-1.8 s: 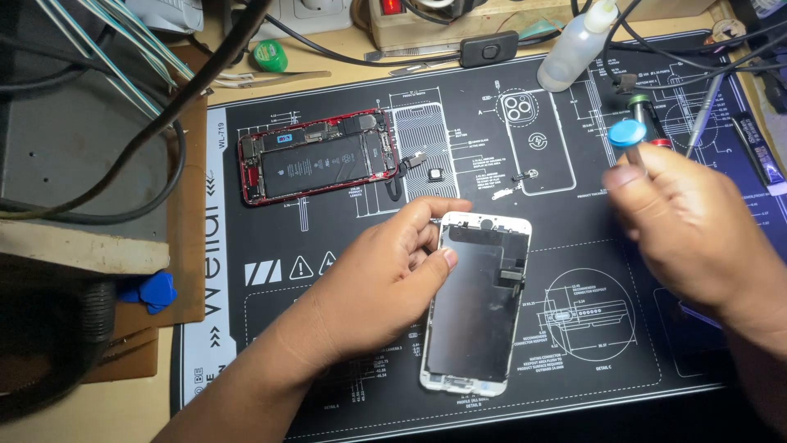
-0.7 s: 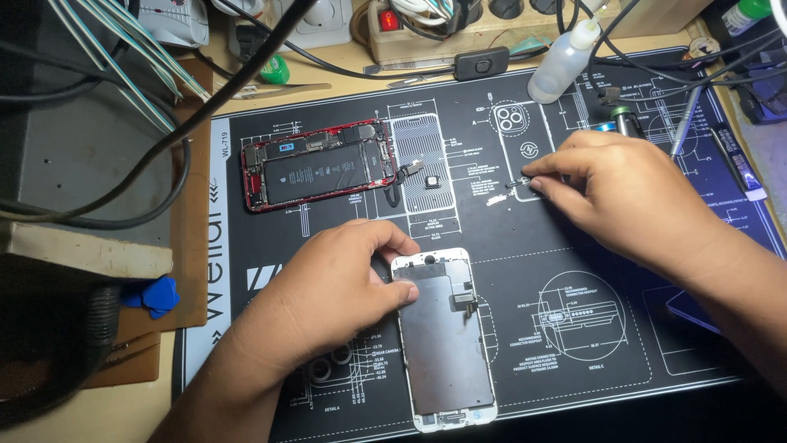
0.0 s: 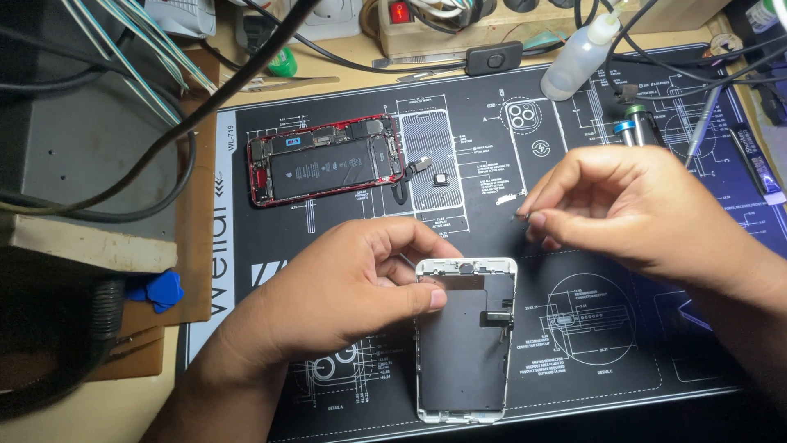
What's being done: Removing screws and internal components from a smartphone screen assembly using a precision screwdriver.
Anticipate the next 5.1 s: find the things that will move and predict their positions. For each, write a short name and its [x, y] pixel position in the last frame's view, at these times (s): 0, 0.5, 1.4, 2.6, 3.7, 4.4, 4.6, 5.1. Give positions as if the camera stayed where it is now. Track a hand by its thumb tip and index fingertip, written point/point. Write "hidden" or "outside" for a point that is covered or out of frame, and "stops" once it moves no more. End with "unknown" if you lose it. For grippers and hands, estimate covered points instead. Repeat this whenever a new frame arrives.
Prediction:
small black home button with flex cable: [520, 217] [508, 229] [481, 257] [479, 250] [482, 250] [480, 253] stops
left hand: [443, 299]/[459, 271] [448, 298]/[466, 268] [470, 272]/[473, 246] [455, 263]/[454, 258] [448, 268]/[460, 252] [451, 269]/[459, 261] stops
right hand: [533, 227]/[536, 222] [505, 271]/[501, 260] [516, 242]/[487, 244] [509, 257]/[482, 237] [506, 258]/[483, 241] [512, 255]/[484, 259] [523, 261]/[473, 263] [519, 267]/[472, 267]

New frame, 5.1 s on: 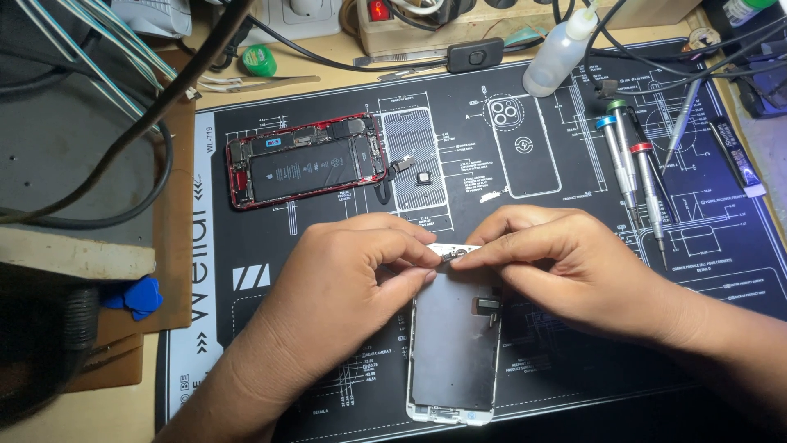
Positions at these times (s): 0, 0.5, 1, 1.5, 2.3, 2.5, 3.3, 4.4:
left hand: [428, 274]/[438, 266] [428, 274]/[436, 264] [434, 274]/[443, 261] [429, 273]/[451, 254] [437, 274]/[446, 259] [437, 272]/[445, 262] [443, 267]/[454, 253] [439, 264]/[444, 256]
right hand: [499, 265]/[452, 266] [495, 269]/[446, 265] [495, 271]/[447, 267] [494, 271]/[448, 267] [502, 270]/[450, 264] [502, 272]/[450, 262] [502, 269]/[452, 267] [490, 268]/[472, 256]

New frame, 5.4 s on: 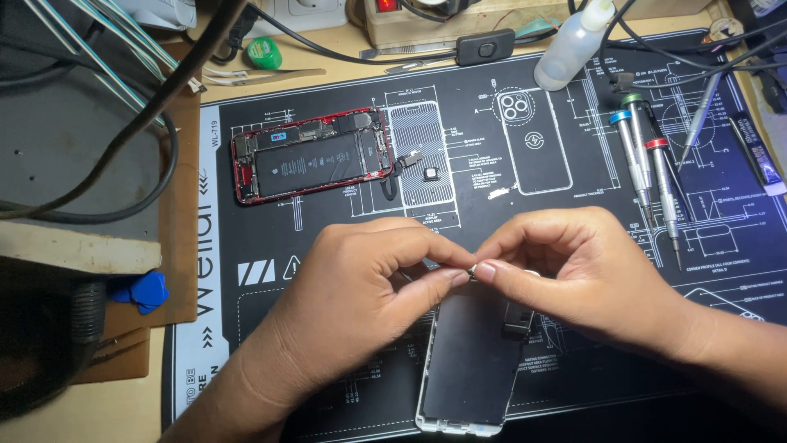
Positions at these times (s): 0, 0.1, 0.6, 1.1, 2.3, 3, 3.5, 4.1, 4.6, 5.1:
white phone screen assembly: [472, 348] [472, 349] [473, 353] [470, 362] [470, 359] [454, 274] [432, 294] [427, 298] [418, 298] [418, 298]
small black home button with flex cable: [472, 272] [472, 273] [473, 281] [474, 287] [460, 280] [490, 231] [484, 283] stops
small silver metal bracket: [498, 192] [498, 192] [498, 192] [498, 192] [498, 192] [498, 192] [498, 192] [498, 190] [521, 166] [487, 247]
left hand: [468, 277]/[473, 271] [465, 277]/[474, 271] [470, 276]/[471, 274] [458, 284]/[458, 279] [442, 277]/[445, 290] [473, 339]/[445, 221] [428, 335]/[437, 242] [421, 339]/[432, 273] [427, 278]/[422, 249] [493, 261]/[484, 259]
right hand: [480, 273]/[474, 274] [481, 275]/[481, 280] [476, 276]/[479, 279] [492, 292]/[469, 268] [477, 283]/[468, 270] [504, 250]/[496, 206] [588, 190]/[590, 185] [507, 191]/[500, 179] [530, 173]/[531, 174] [493, 253]/[488, 261]

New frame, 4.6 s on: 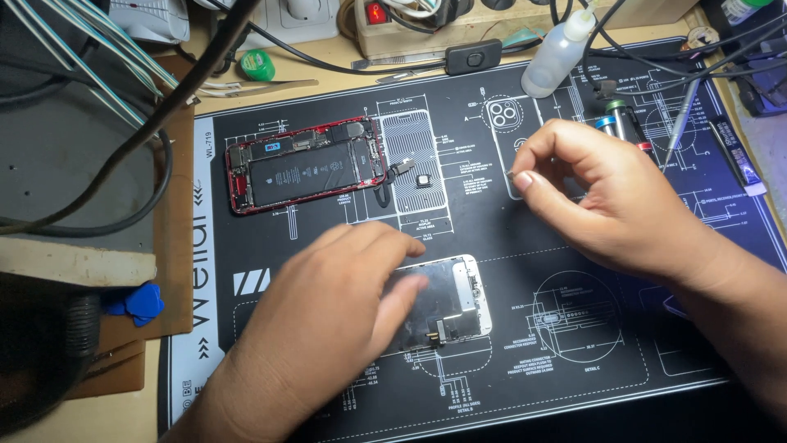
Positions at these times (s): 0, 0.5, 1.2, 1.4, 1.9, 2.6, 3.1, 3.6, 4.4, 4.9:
blue-capped precision screwdriver: [610, 132] [610, 132] [610, 132] [610, 132] [610, 132] [610, 132] [610, 132] [610, 132] [604, 152] [585, 147]
small silver metal bracket: [510, 174] [479, 253] [499, 300] [490, 301] [483, 301] [476, 298] [475, 299] [479, 295] stops
left hand: [422, 284]/[416, 256] [486, 266]/[477, 264] [477, 281]/[473, 300] [479, 276]/[472, 295] [478, 277]/[473, 291] [472, 278]/[466, 277] [468, 281]/[466, 282] [450, 275]/[464, 278] [470, 297]/[464, 284] [464, 346]/[466, 277]
right hand: [520, 179]/[520, 181] [486, 258]/[482, 266] [525, 310]/[497, 302] [526, 308]/[491, 302] [520, 310]/[483, 304] [519, 313]/[475, 301] [517, 313]/[475, 303] [530, 302]/[482, 295] [610, 163]/[627, 174] [569, 160]/[598, 113]

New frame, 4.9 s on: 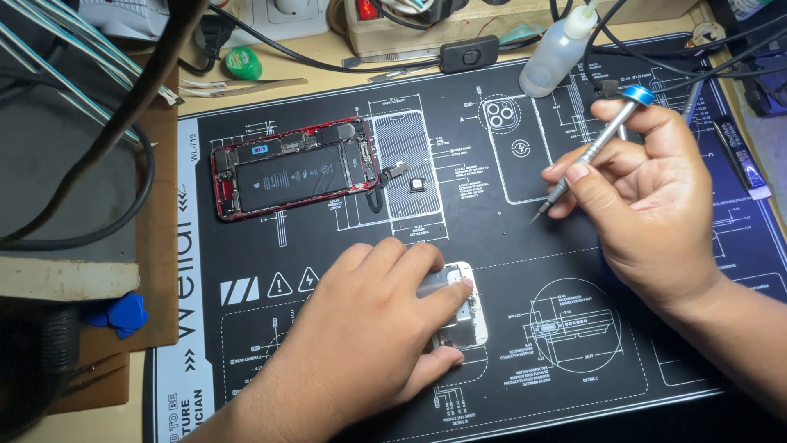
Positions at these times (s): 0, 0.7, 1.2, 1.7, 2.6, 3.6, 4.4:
blue-capped precision screwdriver: [588, 155] [569, 169] [564, 170] [558, 171] [556, 174] [556, 174] [529, 301]
right hand: [571, 166]/[601, 117] [553, 183]/[615, 97] [550, 187]/[602, 101] [542, 190]/[591, 103] [537, 190]/[588, 103] [536, 192]/[583, 102] [510, 315]/[566, 285]

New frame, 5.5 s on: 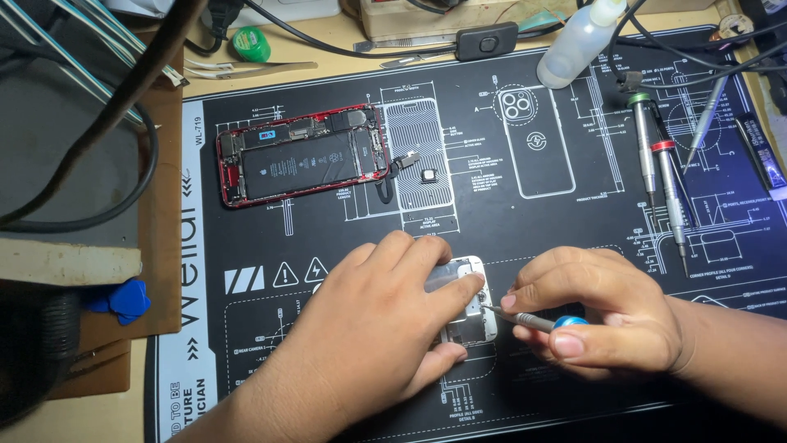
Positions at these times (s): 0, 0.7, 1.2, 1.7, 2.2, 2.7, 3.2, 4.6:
blue-capped precision screwdriver: [529, 320] [527, 322] [530, 319] [526, 318] [537, 317] [600, 146] [581, 153] [586, 154]
right hand: [559, 340]/[514, 309] [522, 334]/[547, 343] [544, 332]/[547, 331] [521, 319]/[535, 335] [556, 329]/[501, 310] [597, 147]/[669, 80] [576, 156]/[635, 85] [582, 157]/[651, 81]

